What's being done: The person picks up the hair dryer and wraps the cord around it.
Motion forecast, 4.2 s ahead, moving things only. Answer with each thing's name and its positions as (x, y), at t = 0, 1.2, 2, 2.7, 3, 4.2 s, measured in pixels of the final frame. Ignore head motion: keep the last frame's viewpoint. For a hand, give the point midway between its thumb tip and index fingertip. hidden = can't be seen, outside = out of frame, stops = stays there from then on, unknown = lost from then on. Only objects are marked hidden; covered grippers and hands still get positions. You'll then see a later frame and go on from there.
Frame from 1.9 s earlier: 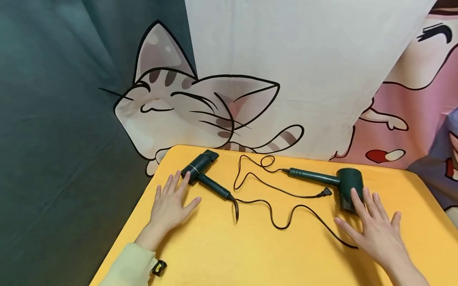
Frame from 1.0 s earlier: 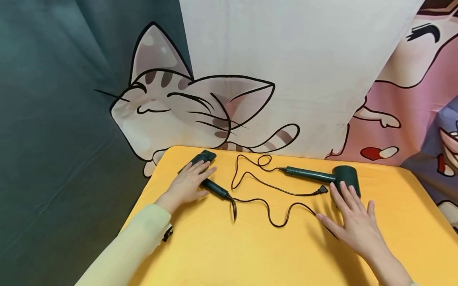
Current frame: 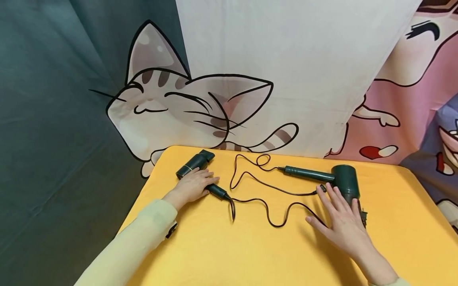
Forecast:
dark green hair dryer with cord: (196, 164) (192, 167) (195, 158) (190, 152) (187, 150) (191, 149)
left hand: (213, 186) (213, 187) (222, 181) (222, 172) (221, 166) (232, 164)
right hand: (313, 203) (300, 202) (274, 189) (274, 196) (278, 204) (267, 216)

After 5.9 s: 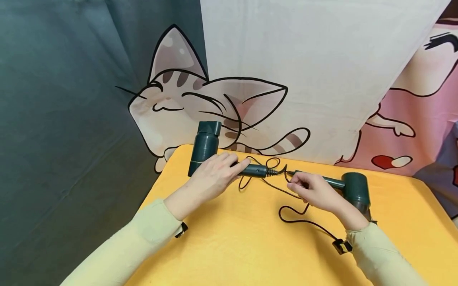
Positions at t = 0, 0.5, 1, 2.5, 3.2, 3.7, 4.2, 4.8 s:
dark green hair dryer with cord: (205, 149) (206, 155) (209, 161) (196, 155) (200, 153) (197, 153) (200, 151) (201, 157)
left hand: (245, 169) (244, 175) (246, 182) (239, 163) (244, 166) (241, 165) (242, 166) (240, 169)
right hand: (289, 190) (292, 168) (281, 164) (260, 192) (260, 183) (255, 187) (253, 197) (269, 159)

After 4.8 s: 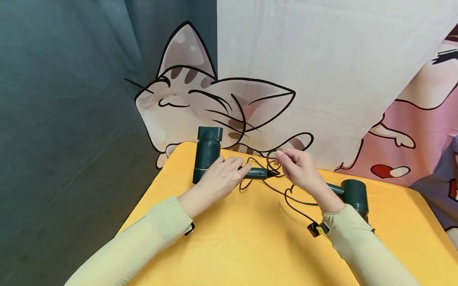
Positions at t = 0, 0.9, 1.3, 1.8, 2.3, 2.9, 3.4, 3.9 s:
dark green hair dryer with cord: (208, 155) (201, 146) (207, 150) (206, 152) (199, 155) (208, 158) (209, 160) (204, 159)
left hand: (246, 170) (245, 159) (250, 170) (247, 175) (239, 175) (243, 179) (245, 181) (243, 174)
right hand: (276, 161) (271, 180) (277, 165) (286, 159) (299, 161) (278, 154) (256, 165) (254, 177)

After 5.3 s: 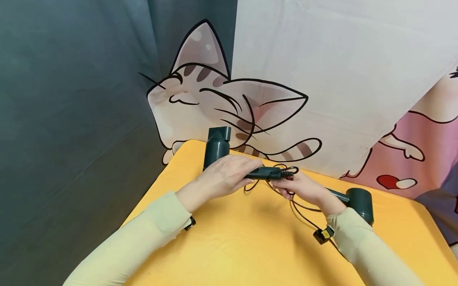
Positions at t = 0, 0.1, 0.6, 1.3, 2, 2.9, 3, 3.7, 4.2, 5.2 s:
dark green hair dryer with cord: (217, 153) (217, 153) (221, 157) (218, 153) (221, 143) (224, 140) (224, 141) (229, 143) (230, 151) (219, 145)
left hand: (257, 175) (257, 177) (254, 187) (254, 179) (258, 166) (263, 162) (264, 162) (271, 169) (268, 184) (256, 167)
right hand: (274, 188) (275, 188) (280, 183) (272, 167) (272, 183) (269, 183) (269, 183) (280, 184) (284, 181) (273, 175)

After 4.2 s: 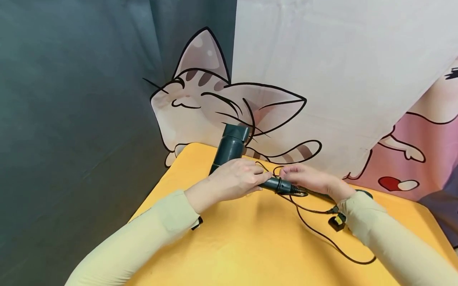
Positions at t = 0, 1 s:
dark green hair dryer with cord: (230, 152) (220, 147)
left hand: (267, 184) (255, 168)
right hand: (284, 182) (272, 176)

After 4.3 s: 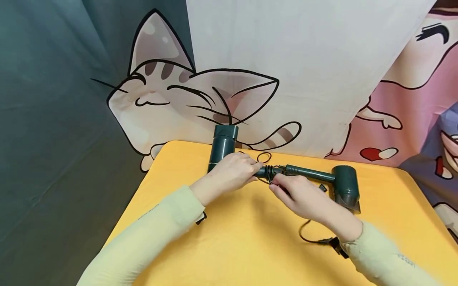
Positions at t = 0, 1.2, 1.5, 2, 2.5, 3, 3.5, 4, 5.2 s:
dark green hair dryer with cord: (223, 149) (222, 142) (223, 148) (223, 157) (220, 156) (213, 149) (215, 145) (215, 142) (221, 149)
left hand: (260, 174) (264, 166) (264, 179) (263, 187) (256, 185) (253, 172) (257, 167) (263, 161) (266, 180)
right hand: (272, 191) (269, 186) (273, 181) (273, 175) (269, 172) (265, 185) (266, 186) (267, 178) (272, 185)

